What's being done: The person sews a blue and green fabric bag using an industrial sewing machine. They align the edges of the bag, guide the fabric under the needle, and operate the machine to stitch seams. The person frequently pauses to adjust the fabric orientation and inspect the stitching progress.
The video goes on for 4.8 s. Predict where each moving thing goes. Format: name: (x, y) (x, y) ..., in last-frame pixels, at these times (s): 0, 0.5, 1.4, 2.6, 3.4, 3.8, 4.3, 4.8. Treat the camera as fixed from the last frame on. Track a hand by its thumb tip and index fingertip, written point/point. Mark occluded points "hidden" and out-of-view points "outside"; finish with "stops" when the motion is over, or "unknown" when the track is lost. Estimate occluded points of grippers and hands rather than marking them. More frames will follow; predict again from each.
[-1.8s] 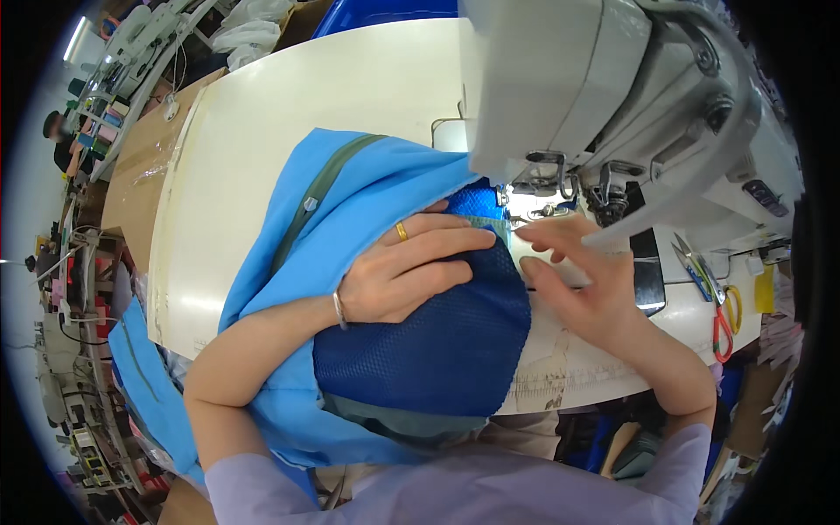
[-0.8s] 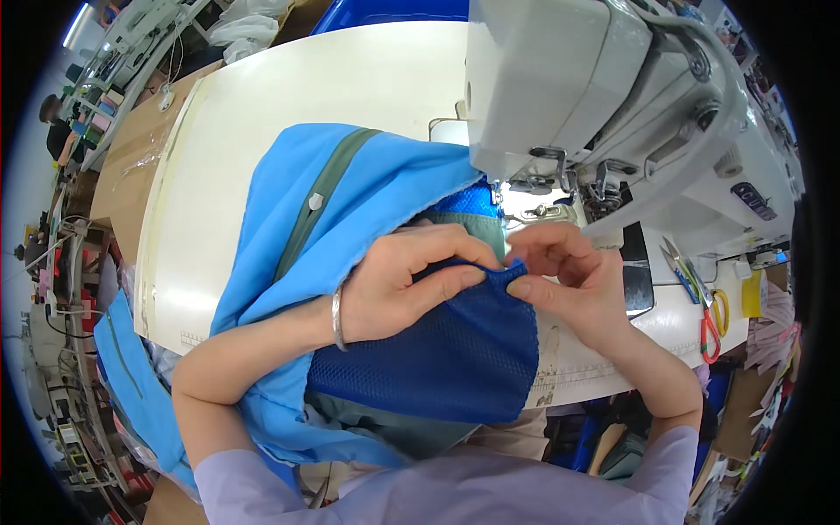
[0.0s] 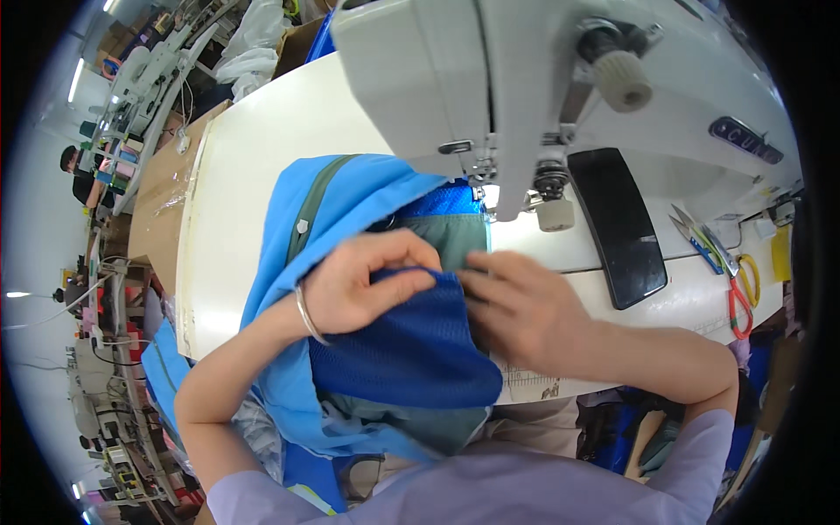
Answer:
left hand: (423, 279)/(432, 266) (448, 224)/(449, 209) (451, 210)/(445, 199) (432, 234)/(474, 208) (441, 221)/(466, 202) (439, 224)/(467, 205) (436, 222)/(464, 200) (420, 210)/(458, 189)
right hand: (483, 322)/(469, 304) (483, 366)/(478, 350) (486, 359)/(485, 346) (493, 311)/(479, 279) (503, 298)/(483, 263) (498, 296)/(483, 264) (497, 292)/(485, 262) (491, 334)/(479, 304)

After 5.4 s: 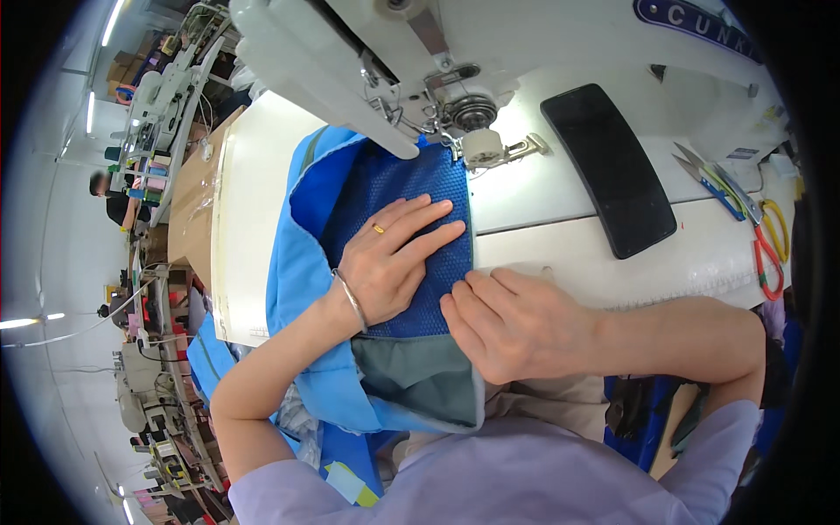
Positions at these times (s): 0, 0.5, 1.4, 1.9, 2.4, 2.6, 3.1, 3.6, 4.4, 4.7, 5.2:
blue and green fabric bag: (371, 278) (370, 272) (366, 284) (375, 286) (377, 281) (375, 280) (366, 290) (354, 294) (360, 286) (366, 283) (363, 273)
left hand: (414, 257)/(455, 226) (420, 260)/(470, 229) (406, 209)/(456, 185) (423, 250)/(457, 247) (382, 254)/(407, 231) (422, 275)/(441, 244) (424, 282)/(450, 256) (345, 203)/(372, 171) (395, 308)/(407, 292) (397, 316)/(408, 301) (412, 326)/(424, 311)
right hand: (484, 328)/(487, 309) (485, 324)/(483, 309) (475, 333)/(476, 318) (454, 377)/(454, 367) (472, 306)/(474, 293) (489, 322)/(490, 305) (465, 396)/(448, 374) (474, 380)/(455, 354) (483, 386)/(463, 358) (497, 388)/(478, 361) (491, 284)/(465, 260)

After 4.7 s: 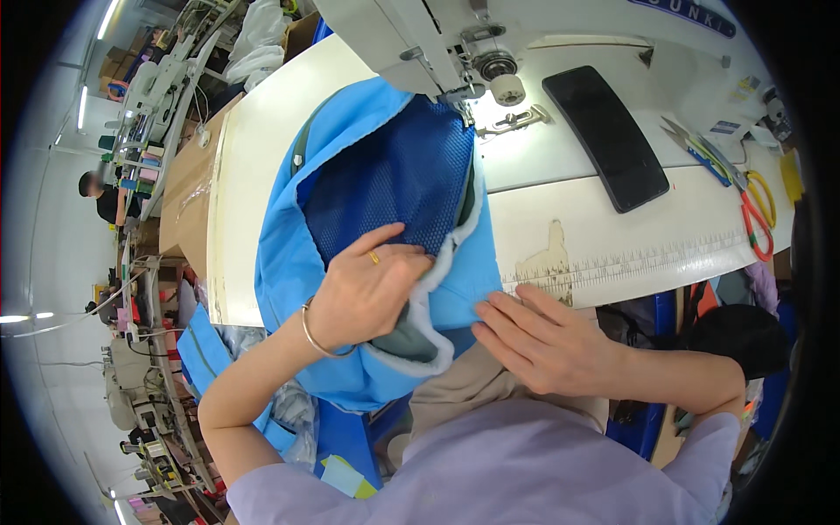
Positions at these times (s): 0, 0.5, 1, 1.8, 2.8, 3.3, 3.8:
blue and green fabric bag: (377, 245) (375, 233) (378, 225) (374, 232) (385, 231) stops
left hand: (407, 280)/(419, 261) (423, 289)/(436, 272) (444, 270)/(456, 244) (447, 233)/(481, 209) (428, 167)/(459, 152) (418, 253)/(468, 186) (437, 209)/(464, 167)
right hand: (510, 352)/(490, 323) (501, 243)/(477, 216) (511, 259)/(491, 235) (518, 251)/(506, 231) (510, 226)/(496, 207) (509, 230)/(514, 225) (513, 229)/(517, 222)

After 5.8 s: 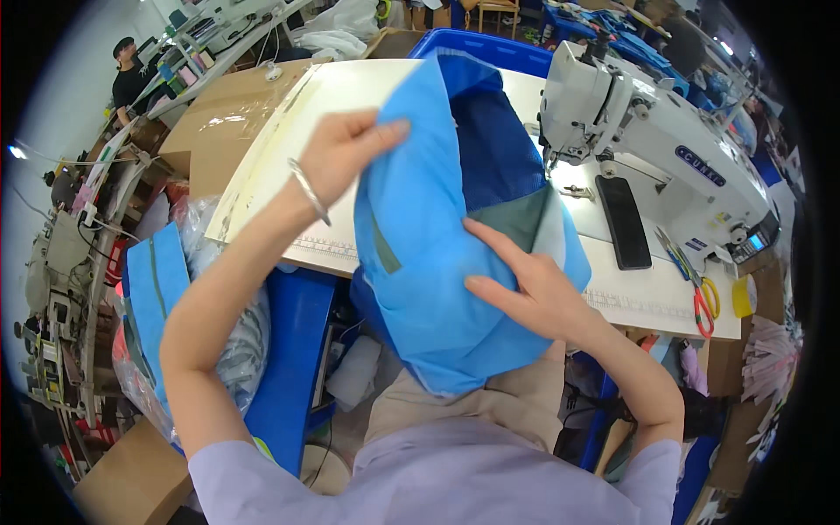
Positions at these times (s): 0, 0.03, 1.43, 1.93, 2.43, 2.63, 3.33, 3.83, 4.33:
blue and green fabric bag: (457, 230) (458, 226) (430, 189) (417, 239) (441, 235) (434, 236) (431, 220) (450, 226) (458, 219)
left hand: (407, 123)/(405, 142) (382, 96)/(389, 109) (404, 196)/(412, 185) (501, 164)/(523, 146) (433, 226)/(456, 213) (491, 188)/(494, 170) (482, 163)/(495, 141) (505, 243)/(493, 235) (498, 239)/(490, 235)
right hand: (472, 277)/(476, 245) (475, 282)/(477, 251) (462, 445)/(453, 439) (388, 435)/(390, 420) (471, 352)/(473, 329) (396, 340)/(396, 319) (441, 354)/(437, 347) (456, 367)/(471, 375) (477, 373)/(486, 359)

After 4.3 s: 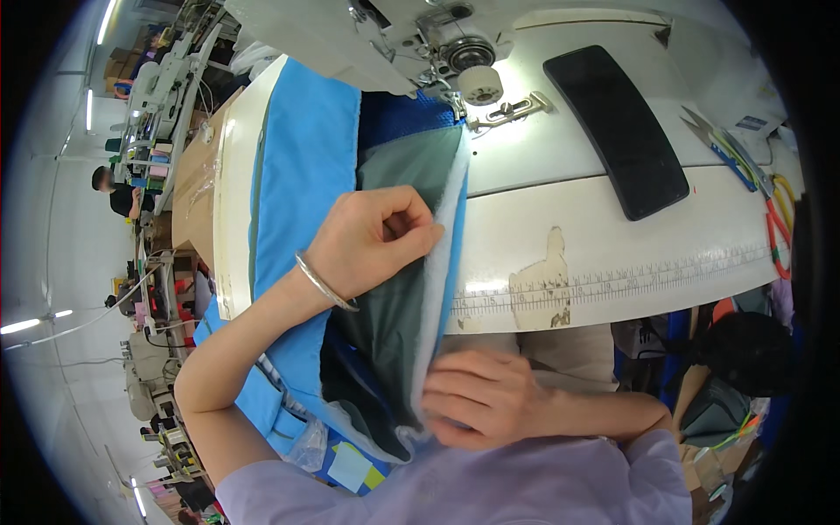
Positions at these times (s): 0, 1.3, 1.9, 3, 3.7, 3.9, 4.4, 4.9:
blue and green fabric bag: (354, 249) (364, 242) (367, 242) (373, 241) (370, 224) stops
left hand: (429, 235)/(420, 233) (430, 252)/(457, 239) (450, 275)/(443, 242) (441, 272)/(431, 260) (449, 189)/(464, 140) (452, 188)/(468, 139) (450, 177)/(467, 131) (445, 170)/(469, 130)
right hand: (429, 414)/(437, 398) (508, 337)/(490, 310) (499, 220)/(482, 200) (480, 314)/(471, 293) (490, 313)/(500, 284) (493, 316)/(498, 285) (492, 308)/(486, 271) (495, 300)/(477, 262)

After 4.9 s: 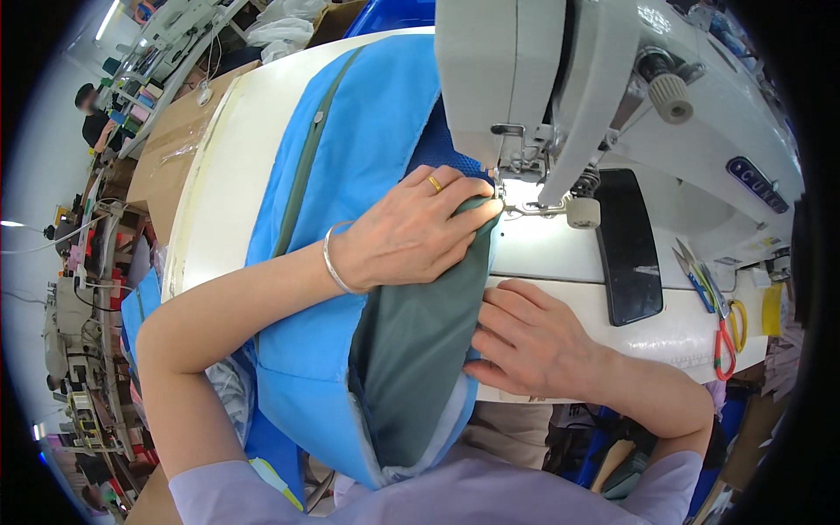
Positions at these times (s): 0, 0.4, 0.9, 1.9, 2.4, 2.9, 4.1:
blue and green fabric bag: (370, 262) (374, 263) (373, 273) (374, 268) (362, 318) (355, 385) (361, 289)
left hand: (459, 234)/(498, 206) (457, 228)/(503, 217) (434, 301)/(479, 271) (453, 265)/(494, 240) (241, 275)/(241, 288) (358, 465)/(375, 458) (332, 293)/(354, 258)
right hand: (475, 366)/(472, 330) (474, 355)/(481, 324) (471, 350)/(475, 325) (497, 316)/(494, 288) (402, 454)/(446, 420) (387, 497)/(410, 491) (410, 369)/(417, 340)

